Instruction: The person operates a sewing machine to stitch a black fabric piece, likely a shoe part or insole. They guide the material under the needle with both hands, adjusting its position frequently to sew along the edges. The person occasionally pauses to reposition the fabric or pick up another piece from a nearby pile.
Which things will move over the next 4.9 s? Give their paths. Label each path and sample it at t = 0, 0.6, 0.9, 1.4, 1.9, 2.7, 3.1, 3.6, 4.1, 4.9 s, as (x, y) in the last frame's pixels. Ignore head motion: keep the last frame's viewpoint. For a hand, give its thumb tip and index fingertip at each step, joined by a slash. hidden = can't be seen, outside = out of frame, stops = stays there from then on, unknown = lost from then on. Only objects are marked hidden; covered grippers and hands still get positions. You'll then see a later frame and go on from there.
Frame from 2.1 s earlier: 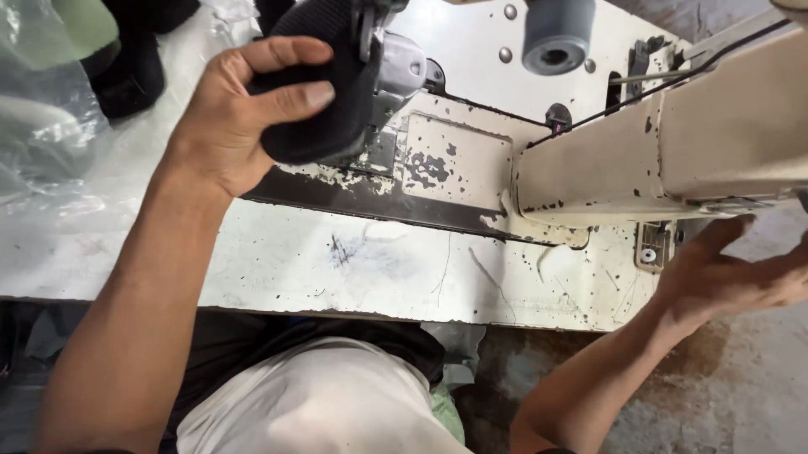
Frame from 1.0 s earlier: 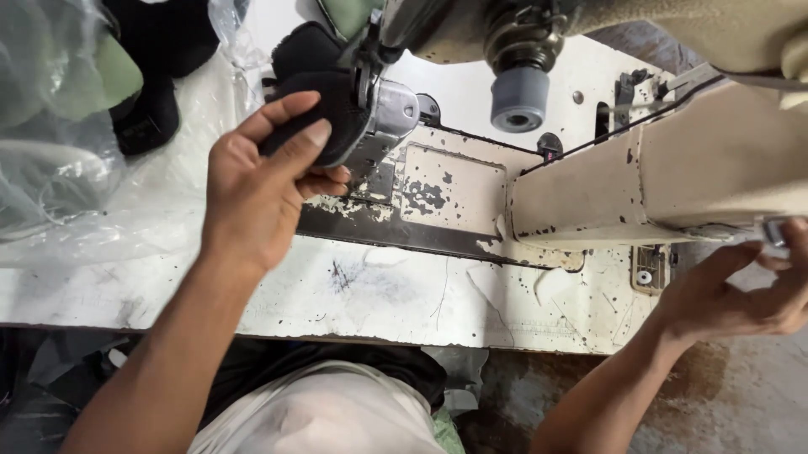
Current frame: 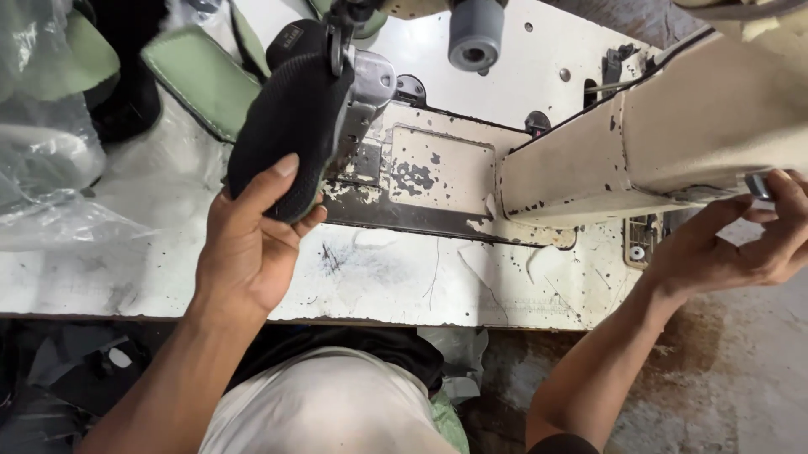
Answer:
black mesh shoe piece with green lining: (290, 132) (296, 70) (278, 55) (304, 44) (271, 90) (271, 90) (271, 90) (271, 90) hidden hidden
black mesh shoe piece with green lining: hidden hidden hidden hidden (87, 68) (331, 208) (313, 216) (323, 164) (318, 124) (286, 84)
clear plastic bag of green pieces: (44, 120) (44, 120) (44, 120) (44, 120) outside (36, 132) stops
metal sewing machine lever: (759, 187) (766, 194) (684, 216) (773, 201) (773, 201) (773, 201) (773, 201) (773, 201) (773, 201) (710, 203)
left hand: (286, 169)/(285, 156) (314, 100)/(303, 76) (321, 74)/(299, 40) outside (60, 82)/(87, 114) (233, 199)/(281, 208) (292, 219)/(296, 193) (325, 139)/(310, 124) (317, 47)/(308, 37) (298, 110)/(300, 68)
right hand: (754, 207)/(771, 178) (762, 209)/(775, 184) (711, 223)/(712, 209) (525, 247)/(522, 238) (344, 310)/(334, 299) (325, 248)/(329, 239) (340, 229)/(347, 194) (355, 149)/(350, 139) (349, 79)/(369, 96) (706, 213)/(735, 202)

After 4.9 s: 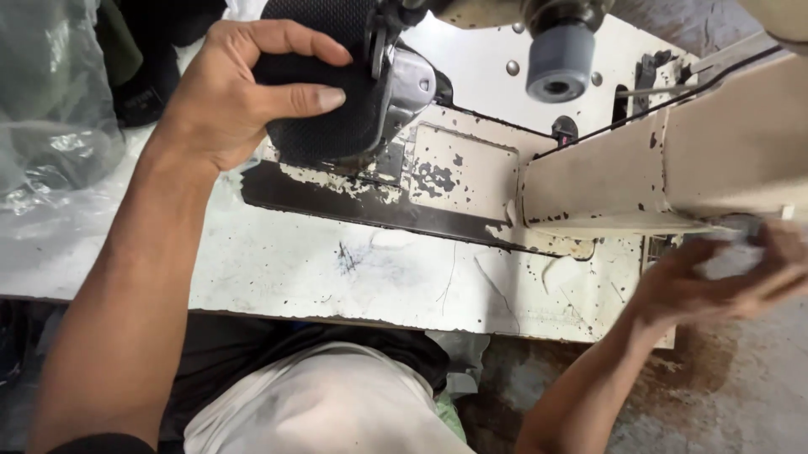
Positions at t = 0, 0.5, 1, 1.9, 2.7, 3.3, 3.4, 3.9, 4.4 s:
black mesh shoe piece with green lining: (322, 82) (330, 60) (339, 84) (320, 106) (347, 58) (358, 53) (337, 72) stops
stack of black and green fabric pieces: (151, 57) (151, 57) (151, 57) (151, 57) (151, 57) (151, 57) (151, 57) (191, 59) (197, 135)
metal sewing machine lever: (739, 227) (775, 221) (782, 217) (797, 210) (790, 221) (798, 212) (798, 212) hidden hidden
left hand: (335, 110)/(340, 67) (346, 79)/(345, 36) (340, 101)/(340, 70) (285, 137)/(273, 106) (350, 88)/(336, 71) (333, 58)/(304, 22) (268, 37)/(245, 17) (156, 60)/(170, 51) (253, 268)/(240, 251)

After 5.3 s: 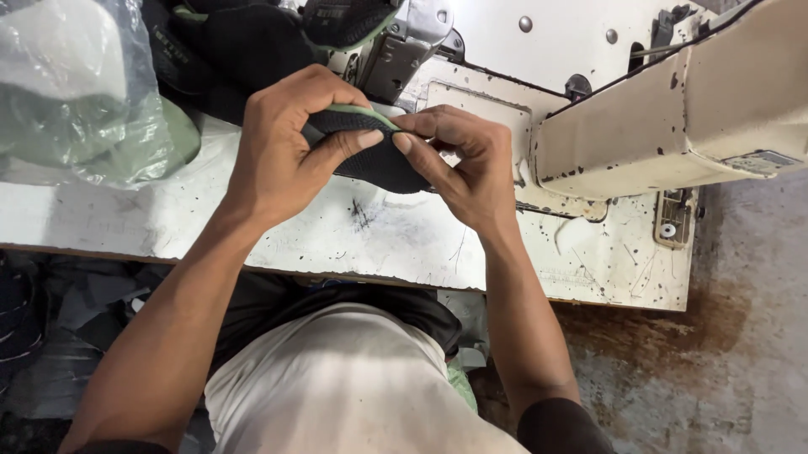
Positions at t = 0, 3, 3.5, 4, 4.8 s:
black mesh shoe piece with green lining: (366, 149) (333, 8) outside (348, 53) outside
left hand: (381, 136)/(361, 112) (383, 47)/outside outside (325, 84)/(333, 77) (386, 5)/outside

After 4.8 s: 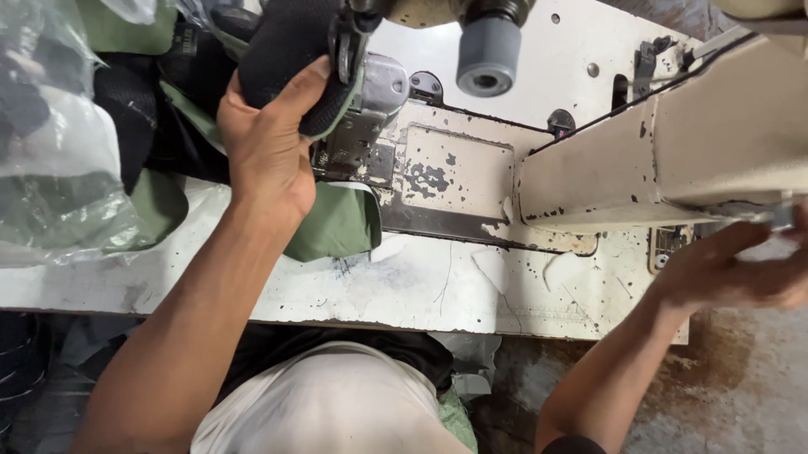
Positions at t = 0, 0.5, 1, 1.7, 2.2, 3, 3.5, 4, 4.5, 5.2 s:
black mesh shoe piece with green lining: (297, 63) (319, 52) hidden hidden hidden hidden hidden hidden hidden hidden
black mesh shoe piece with green lining: (335, 221) (335, 221) (308, 230) (316, 261) (316, 265) (263, 256) (315, 268) (314, 213) (307, 247) (292, 160)
small white scrap strip: (353, 185) (353, 185) (336, 201) (360, 234) (373, 261) (461, 221) (482, 258) (482, 258) (482, 258) hidden
left hand: (325, 67)/(309, 41) (298, 38)/(290, 30) (283, 242)/(245, 213) (326, 232)/(320, 204) (334, 225)/(321, 210) (274, 187)/(258, 168) (330, 211)/(309, 203) (304, 186)/(297, 130) (324, 219)/(314, 191) (292, 73)/(279, 76)
right hand: (769, 223)/(769, 216) (584, 227)/(625, 233) (367, 223)/(372, 212) (369, 241)/(365, 222) (366, 235)/(362, 226) (450, 224)/(457, 205) (351, 228)/(354, 208) (317, 253)/(313, 253) (343, 239)/(344, 202) (344, 105)/(356, 112)

